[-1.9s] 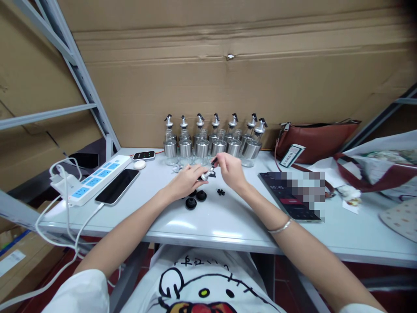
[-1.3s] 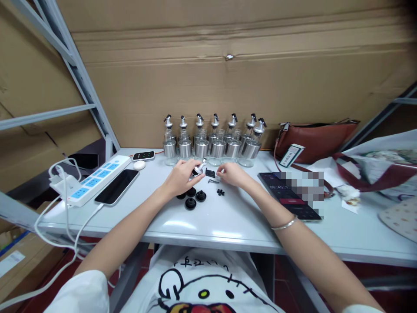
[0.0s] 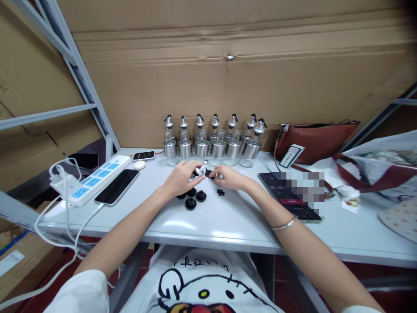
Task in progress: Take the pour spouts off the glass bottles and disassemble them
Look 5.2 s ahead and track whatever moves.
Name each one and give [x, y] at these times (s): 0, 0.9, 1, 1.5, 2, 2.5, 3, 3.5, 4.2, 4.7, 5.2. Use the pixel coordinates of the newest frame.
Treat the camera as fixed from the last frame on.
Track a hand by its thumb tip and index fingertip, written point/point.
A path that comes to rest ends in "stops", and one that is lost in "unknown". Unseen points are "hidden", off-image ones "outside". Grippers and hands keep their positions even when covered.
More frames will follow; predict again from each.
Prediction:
silver metal pour spout: [201, 170] [199, 169] [199, 170] [200, 170] [204, 171] [203, 169] [199, 166] [209, 163] stops
left hand: [204, 177]/[202, 169] [200, 174]/[201, 171] [200, 175]/[201, 173] [202, 174]/[200, 174] [208, 178]/[204, 171] [207, 176]/[206, 167] [204, 168]/[203, 167] [215, 165]/[211, 158] [212, 171]/[209, 173] [212, 171]/[209, 173] [208, 167]/[210, 165]
right hand: [216, 179]/[208, 179] [207, 165]/[205, 167] [206, 166]/[206, 169] [206, 166]/[211, 174] [208, 164]/[209, 171] [210, 162]/[212, 170] [205, 167]/[205, 173] [215, 161]/[210, 160] [210, 167]/[210, 171] [210, 165]/[213, 172] [213, 162]/[212, 167]

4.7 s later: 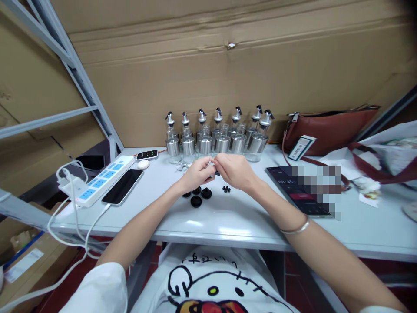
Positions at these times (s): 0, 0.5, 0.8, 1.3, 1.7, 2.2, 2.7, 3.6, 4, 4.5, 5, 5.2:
silver metal pour spout: [210, 163] [211, 162] [209, 166] [211, 168] [211, 169] [209, 170] [207, 169] [211, 165] [208, 164] [203, 162] [202, 166] [199, 163]
small black spout cap: hidden hidden hidden hidden [215, 168] [216, 169] [226, 185] [227, 187] [227, 187] hidden hidden hidden
round black spout stopper: hidden hidden hidden hidden hidden hidden hidden hidden [215, 165] [207, 164] [206, 167] [204, 163]
left hand: [217, 167]/[214, 170] [213, 164]/[214, 162] [215, 167]/[216, 165] [216, 171]/[216, 170] [215, 171]/[216, 171] [215, 172]/[213, 171] [215, 170]/[212, 170] [218, 167]/[210, 166] [211, 159]/[200, 170] [209, 152]/[196, 164] [208, 155]/[195, 167] [204, 149]/[192, 163]
right hand: [215, 161]/[218, 169] [217, 159]/[216, 164] [218, 165]/[214, 166] [220, 173]/[217, 175] [220, 171]/[217, 176] [217, 172]/[220, 174] [222, 180]/[227, 184] [214, 154]/[213, 166] [212, 154]/[214, 164] [208, 159]/[217, 165] [208, 172]/[214, 180] [209, 170]/[209, 170]

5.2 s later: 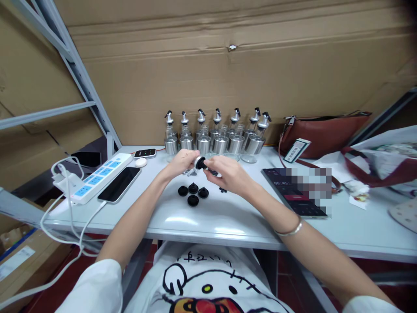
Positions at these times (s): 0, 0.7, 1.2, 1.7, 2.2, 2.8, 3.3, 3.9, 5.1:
silver metal pour spout: [197, 163] [200, 161] [197, 160] [180, 155] [173, 162] [173, 168] [179, 164] [185, 166] [182, 166]
round black spout stopper: [202, 163] [205, 162] [203, 161] [215, 159] [202, 181] [202, 183] stops
left hand: [203, 149]/[190, 162] [202, 148]/[190, 161] [203, 147]/[189, 161] [179, 149]/[174, 157] [181, 172]/[175, 160] [170, 182]/[174, 167] [180, 171]/[176, 160] [192, 175]/[190, 159] [176, 148]/[186, 140]
right hand: [207, 169]/[207, 169] [206, 154]/[214, 165] [205, 163]/[211, 168] [216, 161]/[213, 158] [207, 180]/[203, 179] [213, 180]/[199, 182] [211, 179]/[199, 176] [205, 177]/[197, 170] [255, 135]/[256, 135]

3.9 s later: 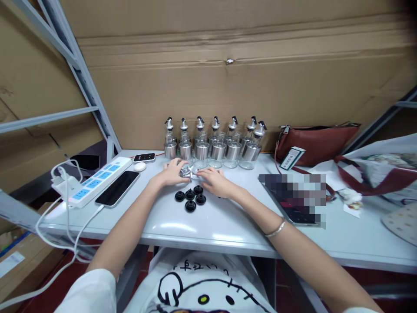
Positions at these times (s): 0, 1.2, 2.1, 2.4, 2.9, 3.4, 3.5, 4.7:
glass bottle with steel sleeve: [250, 153] [248, 160] [239, 170] [239, 171] [234, 172] [246, 165] [245, 163] [253, 149]
silver metal pour spout: [259, 130] [258, 136] [207, 165] [208, 166] [207, 163] [200, 161] [200, 161] [194, 165]
black spout lever: [263, 124] [260, 128] [199, 162] [198, 164] [197, 165] [194, 157] [195, 157] [198, 163]
left hand: [191, 180]/[189, 164] [175, 153]/[184, 145] [202, 163]/[194, 175] [206, 164]/[198, 176] [203, 165]/[201, 167] [198, 160]/[194, 161] [198, 160]/[194, 162] [199, 164]/[193, 168]
right hand: [203, 182]/[195, 175] [251, 142]/[253, 142] [210, 173]/[206, 159] [209, 173]/[205, 156] [218, 161]/[217, 141] [248, 145]/[250, 142] [247, 147]/[253, 139] [239, 149]/[239, 142]

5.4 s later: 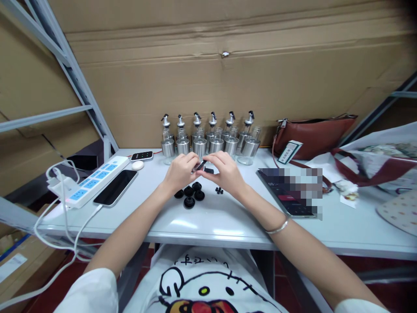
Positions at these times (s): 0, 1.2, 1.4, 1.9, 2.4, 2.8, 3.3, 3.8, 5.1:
black spout lever: [201, 164] [202, 163] [203, 163] [204, 164] [207, 165] [218, 152] [211, 183] [209, 183] [210, 177]
left hand: [201, 166]/[198, 166] [199, 170]/[197, 170] [202, 170]/[197, 170] [202, 173]/[196, 172] [202, 175]/[197, 174] [200, 166]/[192, 168] stops
right hand: [198, 172]/[201, 162] [200, 170]/[200, 160] [201, 168]/[200, 162] [204, 168]/[202, 166] [205, 171]/[203, 169] [225, 149]/[222, 157] [215, 172]/[213, 175] [215, 180]/[210, 183] [206, 164]/[201, 164]

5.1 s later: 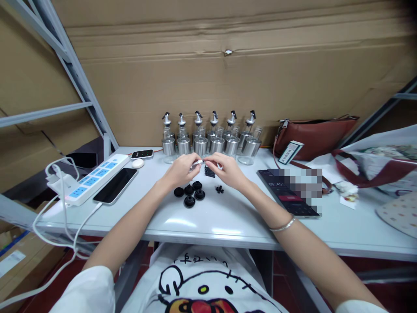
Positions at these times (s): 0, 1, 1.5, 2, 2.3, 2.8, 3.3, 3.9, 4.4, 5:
silver metal pour spout: [197, 163] [200, 170] [198, 169] [199, 170] [198, 170] [198, 170] [198, 171] [198, 170] [201, 166] [207, 164]
small black spout cap: [205, 162] [205, 168] [203, 169] [216, 184] [217, 185] [216, 187] stops
left hand: [200, 165]/[200, 166] [203, 172]/[203, 171] [201, 172]/[201, 171] [203, 172]/[201, 171] [203, 173]/[201, 171] [202, 173]/[201, 172] [203, 173]/[201, 172] [203, 173]/[201, 173] [207, 170]/[202, 169] [208, 169]/[207, 164]
right hand: [207, 163]/[201, 163] [207, 170]/[205, 173] [204, 168]/[203, 173] [213, 185]/[218, 187] [214, 185]/[219, 189] [213, 189]/[218, 189] [213, 191]/[218, 189] [217, 195]/[216, 186] [212, 182]/[214, 178] [207, 156]/[207, 168]

